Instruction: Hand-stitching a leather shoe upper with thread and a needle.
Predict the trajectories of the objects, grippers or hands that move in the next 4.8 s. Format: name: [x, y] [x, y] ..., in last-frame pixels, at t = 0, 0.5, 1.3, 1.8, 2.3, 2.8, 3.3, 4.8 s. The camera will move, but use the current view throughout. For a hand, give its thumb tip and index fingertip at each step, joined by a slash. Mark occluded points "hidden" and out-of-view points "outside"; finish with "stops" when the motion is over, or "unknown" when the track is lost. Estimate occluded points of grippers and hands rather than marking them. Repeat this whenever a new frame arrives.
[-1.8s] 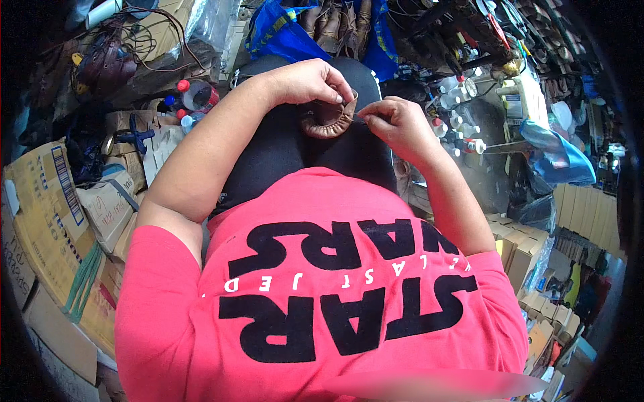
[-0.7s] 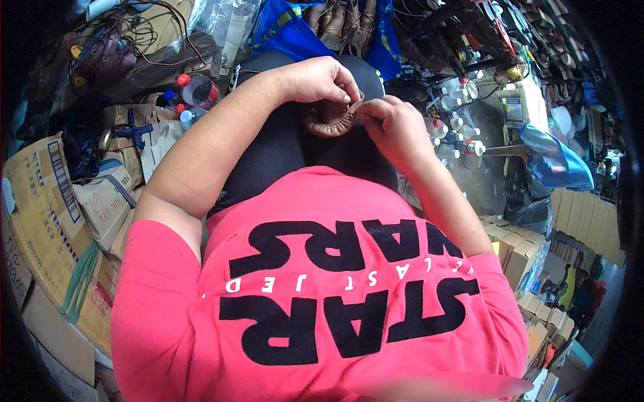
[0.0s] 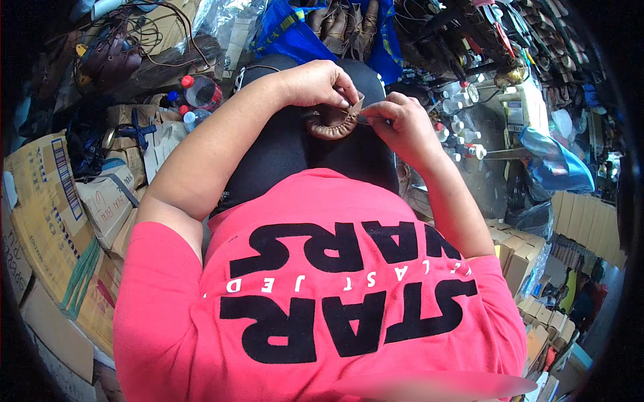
tan stitching thread: [257, 66] [330, 105] [322, 94] [325, 95] [325, 95] [360, 122] [345, 109] [324, 79]
left hand: [342, 108]/[354, 103] [299, 99]/[326, 91] [317, 111]/[330, 106] [318, 111]/[332, 106] [320, 111]/[332, 107] [332, 106]/[341, 105] [329, 109]/[331, 101] [330, 109]/[333, 104]
right hand: [372, 121]/[366, 113] [371, 127]/[359, 116] [374, 119]/[356, 112] [372, 120]/[355, 112] [370, 119]/[355, 112] [368, 117]/[351, 109] [354, 115]/[349, 103] [366, 113]/[357, 105]

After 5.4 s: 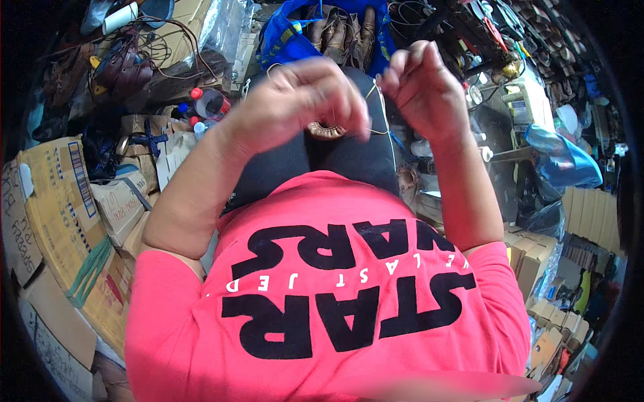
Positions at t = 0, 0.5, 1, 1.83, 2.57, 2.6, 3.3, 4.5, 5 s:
brown leather shoe upper: [326, 129] [326, 129] [326, 129] [326, 118] [327, 126] [326, 126] [329, 116] [339, 113] [342, 111]
tan stitching thread: [380, 106] [302, 112] [301, 110] [353, 108] [258, 94] [258, 93] [364, 104] [298, 88] [301, 90]
metal sewing needle: hidden hidden hidden [355, 112] hidden hidden hidden [356, 110] [363, 128]
left hand: [333, 98]/[339, 110] [138, 89]/[132, 75] [246, 107]/[249, 105] [345, 111]/[349, 108] [338, 113]/[348, 107] [337, 111]/[346, 102] [294, 55]/[310, 79] [332, 145]/[332, 121] [340, 146]/[341, 126]
right hand: [429, 55]/[409, 60] [473, 157]/[476, 144] [405, 115]/[402, 118] [365, 118]/[361, 111] [358, 121]/[353, 119] [358, 119]/[353, 118] [414, 73]/[402, 86] [360, 108]/[370, 109] [371, 131]/[386, 140]

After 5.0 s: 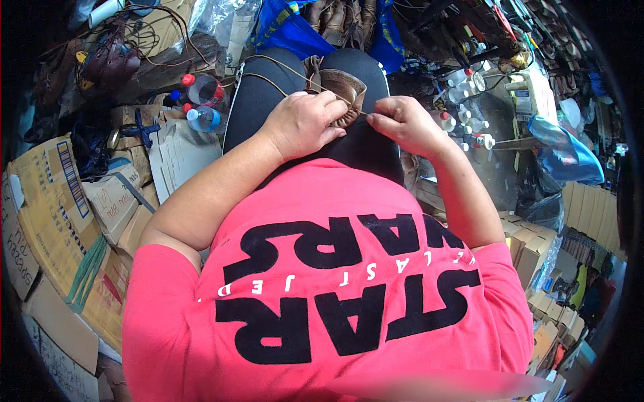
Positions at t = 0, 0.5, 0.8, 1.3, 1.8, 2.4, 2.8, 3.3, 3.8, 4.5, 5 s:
brown leather shoe upper: [342, 96] [338, 95] [337, 95] [337, 94] [337, 96] [339, 95] [332, 105] [326, 104] [325, 104] [325, 106] [331, 98]
tan stitching thread: [297, 73] [307, 77] [306, 78] [306, 78] [307, 79] [305, 77] [263, 54] [260, 51] [260, 51] [260, 51] [320, 89]
metal sewing needle: [364, 114] [361, 107] [361, 107] [359, 106] [361, 107] [363, 107] [361, 108] [359, 108] [355, 99] [352, 99] [350, 104]
left hand: [340, 132]/[340, 112] [339, 129]/[339, 107] [338, 128]/[340, 107] [339, 127]/[340, 107] [337, 130]/[342, 109] [340, 120]/[343, 104] [347, 88]/[347, 79] [339, 90]/[351, 91] [337, 90]/[353, 92] [338, 97]/[349, 91] [309, 98]/[326, 90]
right hand: [372, 117]/[389, 126] [381, 119]/[370, 109] [381, 117]/[371, 107] [369, 117]/[366, 109] [373, 109]/[363, 106] [384, 108]/[381, 107] [373, 112]/[369, 104] [370, 107]/[367, 100] [363, 107]/[360, 98] [362, 103]/[356, 98] [369, 121]/[356, 105]

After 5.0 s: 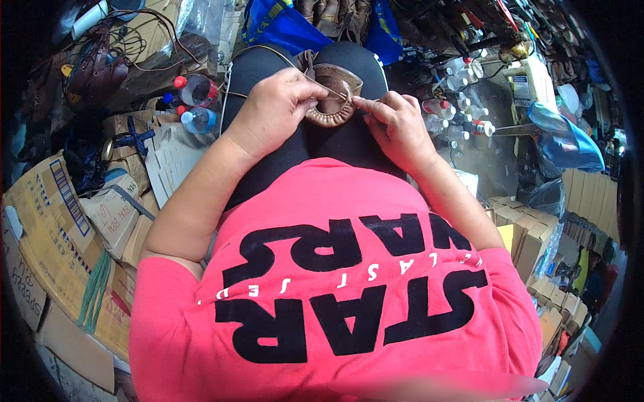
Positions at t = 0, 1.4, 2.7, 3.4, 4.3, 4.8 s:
tan stitching thread: [320, 85] [344, 95] [347, 95] [343, 83] [361, 92] [364, 85]
metal sewing needle: [333, 96] [342, 94] [343, 92] [340, 85] hidden hidden
left hand: [308, 96]/[326, 86] [327, 87]/[336, 87] [323, 90]/[336, 86] [325, 83]/[329, 78] [324, 89]/[323, 86] [331, 91]/[328, 87]
right hand: [371, 117]/[358, 101] [368, 99]/[352, 92] [370, 102]/[355, 93] [364, 90]/[354, 82] [379, 105]/[382, 103] [389, 74]/[390, 68]

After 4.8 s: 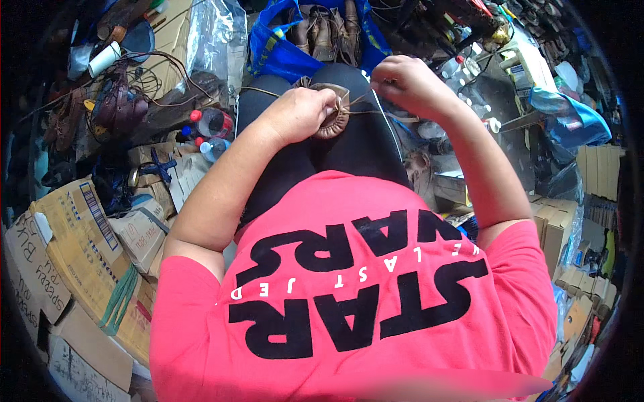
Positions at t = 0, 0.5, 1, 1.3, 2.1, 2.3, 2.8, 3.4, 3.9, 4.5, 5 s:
brown leather shoe upper: [332, 111] [333, 110] [328, 112] [328, 112] [328, 117] [326, 117] [327, 120] [325, 126] [325, 114] stops
tan stitching thread: [357, 100] [345, 96] [314, 95] [328, 115] [356, 105] [355, 105] [346, 112] [340, 115] [319, 114] [316, 111] [305, 112]
metal sewing needle: hidden hidden hidden hidden [359, 93] [353, 100] [348, 112] hidden hidden hidden hidden
left hand: [328, 111]/[326, 108] [327, 112]/[329, 107] [242, 75]/[245, 80] [303, 122]/[305, 129] [328, 103]/[334, 89] [336, 103]/[334, 96] [334, 112]/[344, 107] [331, 117]/[339, 108] [264, 127]/[263, 117] [208, 73]/[213, 98] [170, 126]/[170, 120]
right hand: [378, 87]/[379, 81] [364, 109]/[360, 105] [396, 52]/[387, 55] [345, 92]/[342, 97] [375, 98]/[370, 91] [364, 100]/[359, 95] [360, 116]/[357, 110] [355, 118]/[348, 117] [470, 80]/[452, 72] [431, 130]/[447, 136] [472, 120]/[462, 118]

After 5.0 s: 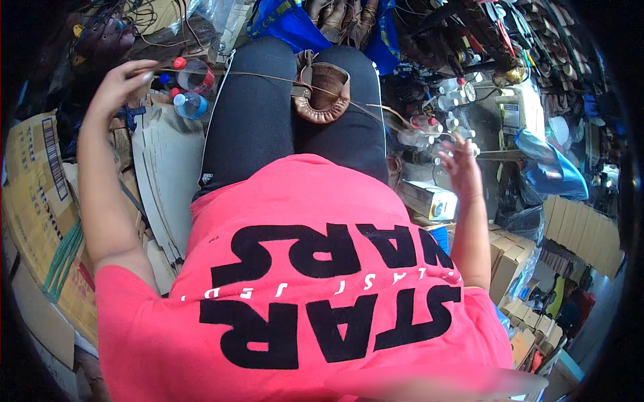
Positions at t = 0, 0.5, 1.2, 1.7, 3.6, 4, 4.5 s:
brown leather shoe upper: [322, 93] [331, 105] [327, 100] stops
tan stitching thread: [302, 84] [258, 58] [331, 92] [329, 92] [328, 95] [337, 94] [340, 94]
metal sewing needle: hidden hidden [357, 98] [356, 99] [344, 100] hidden hidden
metal sewing needle: hidden hidden hidden hidden [321, 94] [334, 95] [335, 96]
left hand: [156, 63]/[158, 57] [350, 89]/[347, 77] [347, 89]/[348, 89] [335, 90]/[350, 89] [298, 100]/[319, 91] [313, 94]/[326, 89] [315, 94]/[325, 90]
right hand: [461, 143]/[451, 138] [357, 105]/[372, 104] [376, 110]/[367, 100] [371, 107]/[365, 100] [361, 115]/[350, 101] [371, 107]/[352, 97] [365, 105]/[349, 95]

